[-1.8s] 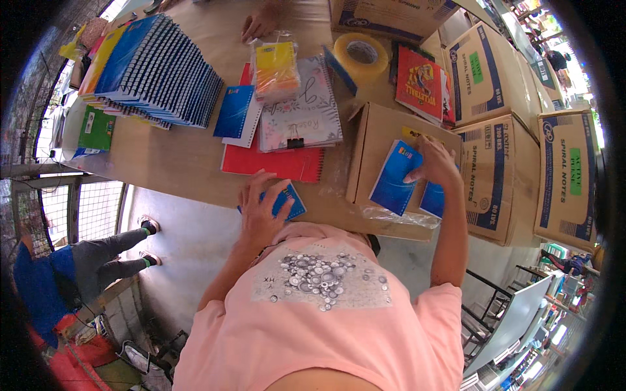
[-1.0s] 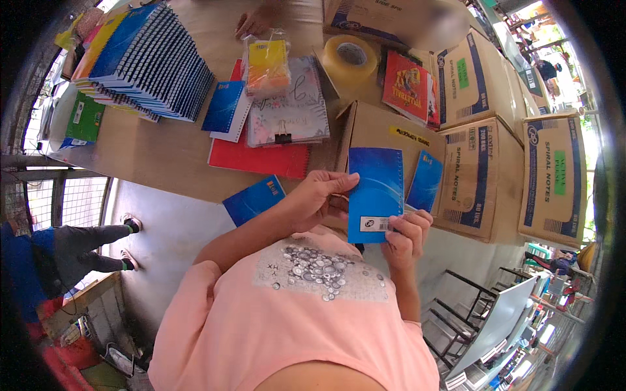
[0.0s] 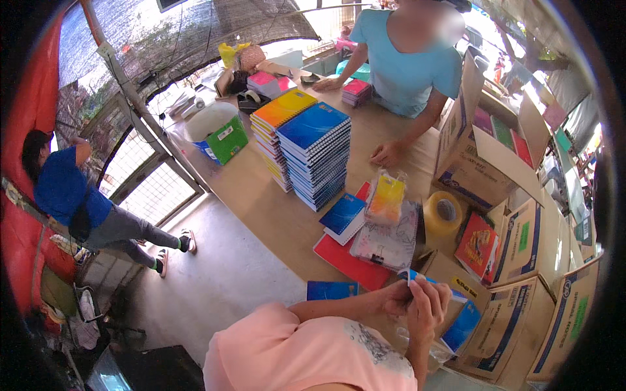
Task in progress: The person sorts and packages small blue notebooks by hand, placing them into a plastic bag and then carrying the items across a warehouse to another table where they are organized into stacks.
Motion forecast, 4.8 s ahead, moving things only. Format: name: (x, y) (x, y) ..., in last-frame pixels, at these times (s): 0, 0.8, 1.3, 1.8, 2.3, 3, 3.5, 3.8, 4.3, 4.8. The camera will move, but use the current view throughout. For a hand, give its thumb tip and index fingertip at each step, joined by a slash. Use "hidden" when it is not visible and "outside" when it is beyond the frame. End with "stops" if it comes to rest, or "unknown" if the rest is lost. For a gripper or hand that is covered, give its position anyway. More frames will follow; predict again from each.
small blue notebook: (430, 285) (398, 299) (396, 286) (492, 254) (447, 243) (289, 229) stops
small blue notebook: (333, 290) (333, 290) (333, 290) (333, 290) (333, 290) (333, 290) (348, 273) (371, 264) (391, 269) (369, 286)
white punched notebook pages: hidden hidden hidden hidden hidden hidden hidden (348, 252) (347, 258) (331, 265)
left hand: (428, 280)/(427, 283) (407, 278)/(412, 292) (398, 264)/(407, 274) (349, 266)/(350, 258) (324, 286)/(315, 258) (282, 239)/(275, 227) (307, 261)/(303, 247) (354, 263)/(347, 255) (335, 253)/(345, 249) (322, 266)/(319, 255)
right hand: (416, 291)/(414, 284) (420, 305)/(420, 292) (411, 296)/(412, 284) (484, 268)/(497, 265) (441, 252)/(455, 236) (327, 293)/(327, 271) (347, 278)/(349, 261) (378, 260)/(379, 251) (399, 261)/(406, 242) (368, 272)/(367, 272)

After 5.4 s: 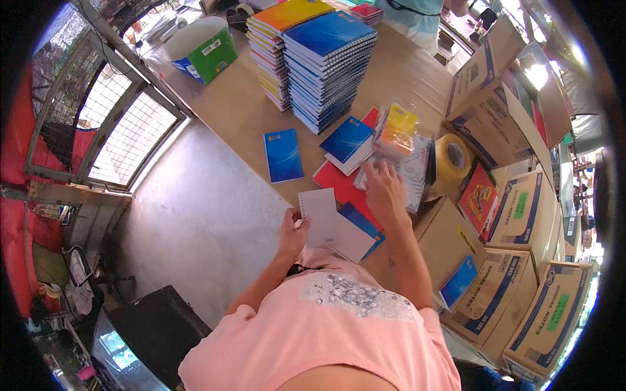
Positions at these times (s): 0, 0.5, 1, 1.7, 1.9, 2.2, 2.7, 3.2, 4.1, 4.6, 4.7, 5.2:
blue notebook cover: (346, 139) (344, 141) (329, 160) (314, 195) (315, 195) (294, 195) (269, 186) (287, 182) (309, 192) (344, 198) (343, 197) (327, 206)
white punched notebook pages: (319, 217) (310, 205) (312, 202) (294, 186) (303, 206) (310, 190) (267, 187) (287, 183) (309, 193) (356, 184) (354, 181) (308, 203)
white punched sheet: (356, 159) (356, 159) (356, 159) (356, 159) (356, 159) (327, 149) (344, 148) (348, 176) (353, 187) hidden hidden hidden
left hand: (309, 218)/(302, 213) (300, 202)/(293, 197) (303, 202)/(295, 198) (297, 193)/(296, 188) (304, 199)/(298, 191) (285, 198)/(283, 181) (263, 172)/(293, 163) (285, 167)/(315, 167) (297, 173)/(323, 165) (336, 188)/(333, 166) (336, 188)/(330, 163) (301, 222)/(307, 217)
right hand: (364, 189)/(360, 160) (348, 167)/(343, 159) (339, 163)/(327, 143) (321, 192)/(328, 182) (326, 190)/(329, 182) (345, 165)/(328, 145) (347, 152)/(336, 139) (357, 168)/(346, 166) (366, 177)/(366, 170) (349, 169)/(344, 169) (357, 165)/(345, 167) (356, 225)/(352, 219)

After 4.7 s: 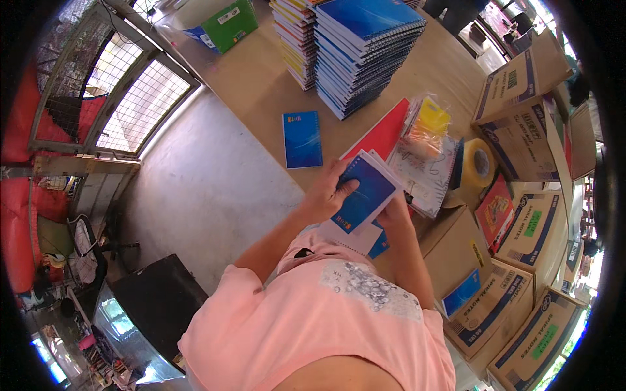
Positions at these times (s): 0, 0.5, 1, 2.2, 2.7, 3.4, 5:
blue notebook cover: (363, 194) (345, 202) (362, 196) (339, 198) (311, 142) (296, 134) (296, 134)
white punched notebook pages: (377, 178) (325, 195) (330, 200) hidden hidden hidden hidden
left hand: (356, 184)/(352, 154) (315, 214)/(323, 211) (309, 209)/(310, 206) (337, 200)/(325, 169) (292, 130)/(304, 119) (337, 236)/(339, 205) (351, 230)/(352, 217)
right hand: (382, 161)/(368, 160) (372, 224)/(370, 218) (383, 212)/(388, 206) (354, 217)/(357, 195) (363, 190)/(359, 170) (455, 299)/(463, 305) unknown

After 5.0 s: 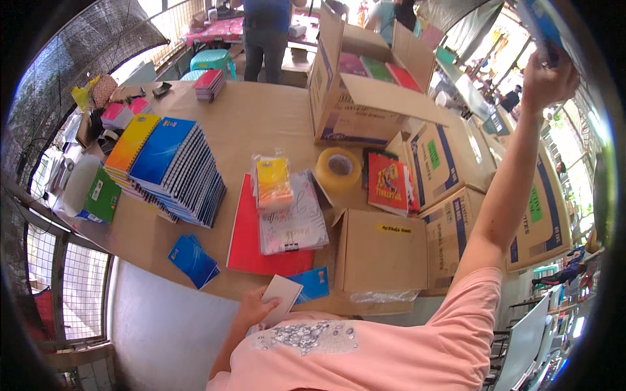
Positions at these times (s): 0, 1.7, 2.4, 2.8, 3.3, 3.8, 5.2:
small blue notebook: (305, 286) (314, 289) (304, 279) (290, 261) (212, 255) (137, 285) (308, 224)
small blue notebook: hidden (537, 57) (432, 229) (407, 253) (398, 256) (204, 260) (193, 257)
left hand: (280, 299)/(275, 289) (287, 301)/(279, 283) (275, 288)/(271, 270) (269, 283)/(263, 264) (203, 286)/(195, 276) (153, 303)/(150, 297) (295, 242)/(300, 234)

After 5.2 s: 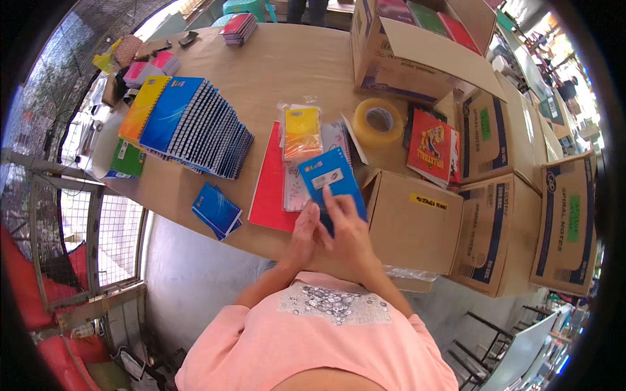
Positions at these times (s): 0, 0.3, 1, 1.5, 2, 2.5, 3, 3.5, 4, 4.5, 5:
small blue notebook: (331, 188) (290, 226) (301, 251) stops
blue notebook cover: hidden hidden hidden hidden hidden (226, 206) (202, 209) (186, 239) (194, 245) (248, 218) (384, 123)
blue notebook cover: hidden hidden (389, 115) (391, 112) (384, 122) (392, 122) (344, 148) (238, 219) (223, 207) (211, 208) (211, 208)
left hand: (315, 205)/(323, 195) (277, 216)/(281, 208) (311, 251)/(317, 237) (308, 121)/(297, 101) (222, 235)/(215, 233) (224, 207)/(207, 194) (193, 208)/(185, 204) (164, 238)/(163, 236) (173, 242)/(173, 240) (231, 220)/(224, 217) (279, 190)/(276, 181)
right hand: (328, 223)/(330, 190) (356, 191)/(355, 170) (396, 134)/(400, 128) (397, 137)/(402, 131) (404, 137)/(405, 129) (414, 132)/(416, 128) (359, 166)/(385, 136) (260, 214)/(257, 205) (241, 200)/(240, 189) (278, 224)/(275, 207) (395, 136)/(404, 127)

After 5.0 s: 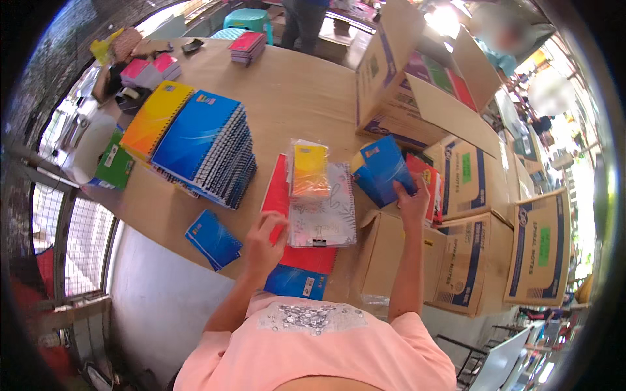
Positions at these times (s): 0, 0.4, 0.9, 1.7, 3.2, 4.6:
small blue notebook: (213, 239) (213, 239) (213, 239) (213, 239) (213, 239) (220, 266)
blue notebook cover: (388, 168) (314, 250) (301, 280) (301, 280) (301, 280) hidden
blue notebook cover: (214, 238) (214, 238) (214, 238) (214, 238) (214, 238) (220, 257)
blue notebook cover: (370, 186) (370, 186) (372, 182) (324, 134) (309, 162) (309, 162)
left hand: (288, 226)/(286, 217) (277, 197)/(282, 186) (307, 151)/(305, 129) (301, 153)/(301, 149) (192, 244)/(180, 236) (211, 258)/(216, 239)
right hand: (394, 179)/(403, 172) (338, 248)/(336, 234) (385, 195)/(394, 184) (323, 118)/(311, 119) (329, 239)/(325, 225) (261, 340)/(260, 324)

